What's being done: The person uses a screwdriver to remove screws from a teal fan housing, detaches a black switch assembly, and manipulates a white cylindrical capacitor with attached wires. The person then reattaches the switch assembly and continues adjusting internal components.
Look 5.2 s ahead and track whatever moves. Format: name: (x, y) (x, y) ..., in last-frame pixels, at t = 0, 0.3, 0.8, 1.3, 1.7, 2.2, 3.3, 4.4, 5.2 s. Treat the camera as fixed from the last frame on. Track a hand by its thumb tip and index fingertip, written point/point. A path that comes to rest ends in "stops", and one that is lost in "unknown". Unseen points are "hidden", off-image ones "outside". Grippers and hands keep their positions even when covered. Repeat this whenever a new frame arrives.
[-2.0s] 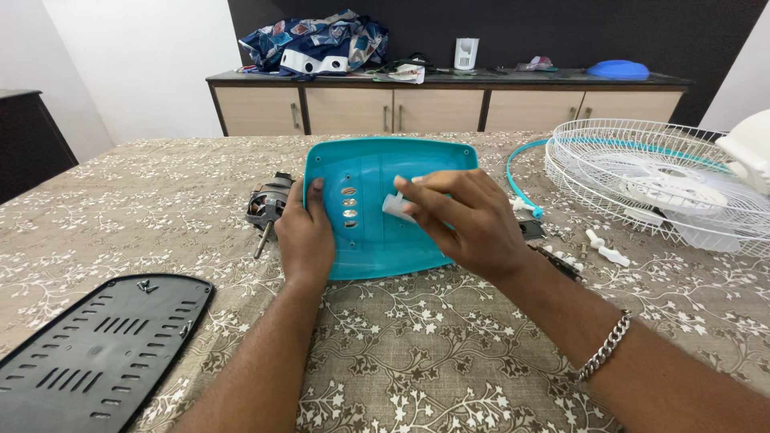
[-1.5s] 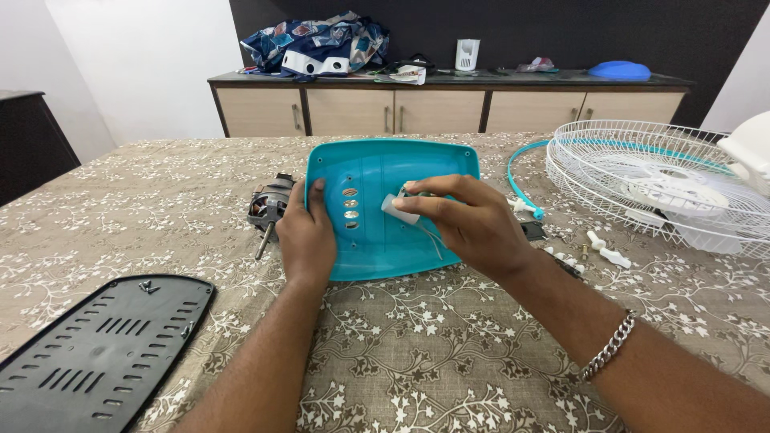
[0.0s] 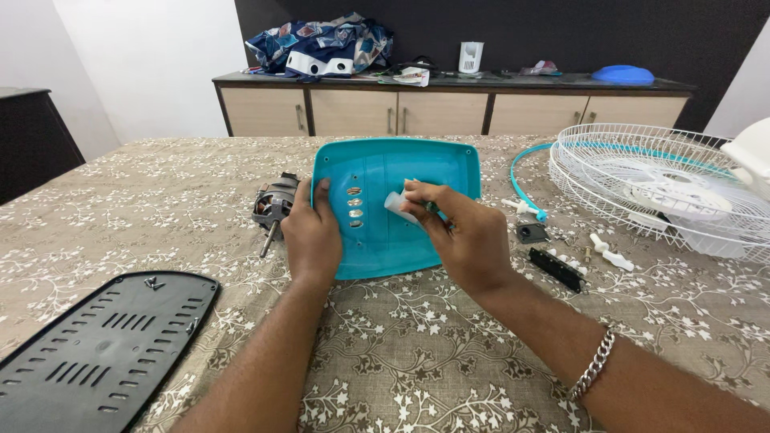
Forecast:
green-handled screwdriver: (431, 204) (436, 185) (399, 247) (408, 258) (484, 176) (560, 231) (400, 185) (390, 204) (389, 209)
black switch assembly: (556, 269) (556, 269) (556, 269) (556, 269) (556, 269) (559, 264) (363, 203) (348, 211) (352, 210)
left hand: (322, 181)/(321, 182) (330, 183)/(322, 185) (194, 269)/(180, 258) (188, 326)/(185, 318) (189, 291)/(172, 296) (317, 237)/(279, 224) (365, 225)/(346, 212) (360, 229)/(352, 213) (364, 234)/(353, 213)
right hand: (408, 209)/(412, 192) (414, 185)/(422, 180) (382, 250)/(393, 248) (381, 263)/(397, 269) (446, 189)/(471, 203) (540, 269)/(548, 247) (373, 205)/(373, 182) (366, 219)/(376, 191) (363, 225)/(375, 204)

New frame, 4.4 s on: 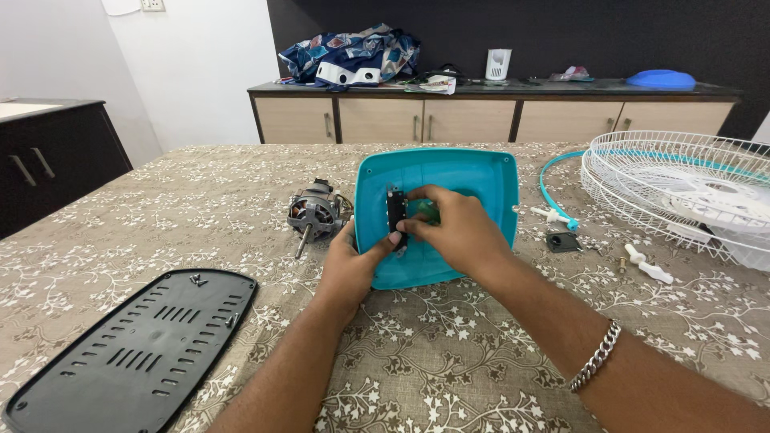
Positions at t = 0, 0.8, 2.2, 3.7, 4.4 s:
left hand: (397, 237)/(388, 221) (400, 241)/(389, 220) (403, 246)/(393, 223) (405, 247)/(392, 222) (371, 216)/(385, 213)
right hand: (403, 227)/(412, 200) (400, 232)/(410, 213) (395, 227)/(409, 204) (393, 210)/(396, 184) (391, 209)/(405, 188)

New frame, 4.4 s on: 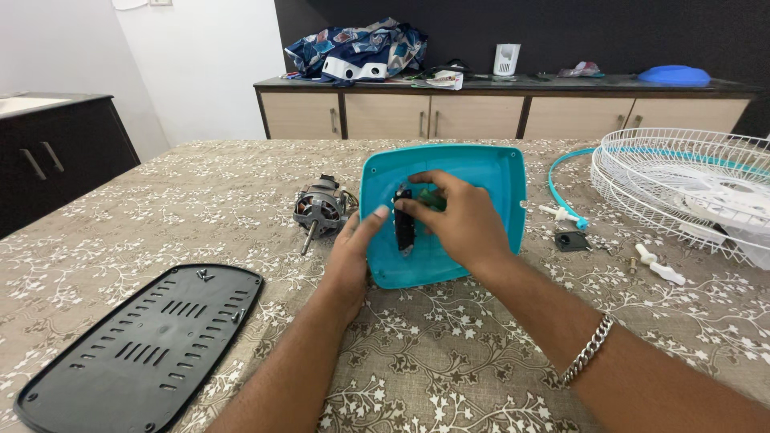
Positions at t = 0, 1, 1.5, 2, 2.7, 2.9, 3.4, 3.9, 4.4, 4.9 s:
green-handled screwdriver: (430, 198) (431, 198) (431, 198) (436, 194) (459, 166) (459, 165) (466, 168) (448, 190) (453, 183) (447, 186)
small metal screw: hidden (237, 313) (237, 308) (309, 200) (409, 169) (410, 168) (417, 172) (412, 193) (409, 190) (405, 192)
left hand: (378, 213)/(392, 210) (236, 325)/(235, 309) (233, 309)/(231, 308) (304, 215)/(304, 211) (407, 176)/(403, 168) (407, 180)/(402, 173) (411, 202)/(378, 178) (415, 217)/(391, 188) (415, 214)/(394, 188) (417, 215)/(398, 186)
right hand: (398, 206)/(412, 185) (399, 204)/(416, 199) (400, 205)/(418, 199) (402, 203)/(418, 192) (423, 163)/(416, 171) (421, 167)/(414, 175) (427, 175)/(421, 170) (421, 195)/(414, 187) (417, 190)/(410, 189) (413, 190)/(408, 190)

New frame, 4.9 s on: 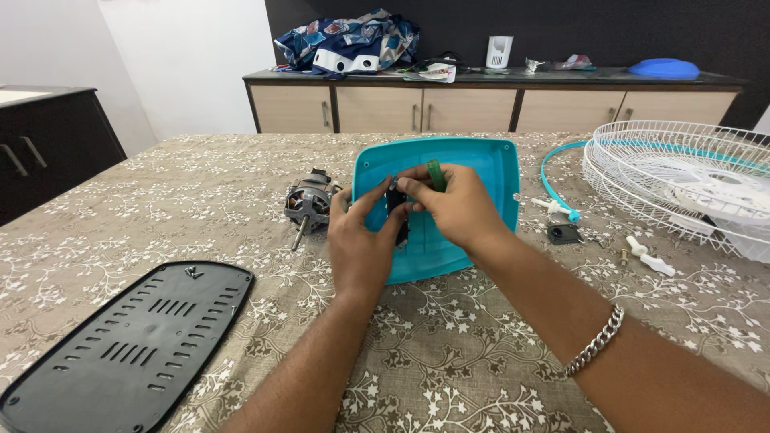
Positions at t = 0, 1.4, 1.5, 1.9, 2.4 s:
green-handled screwdriver: (437, 178) (418, 187) stops
right hand: (402, 182)/(397, 182) (397, 192)/(402, 179) stops

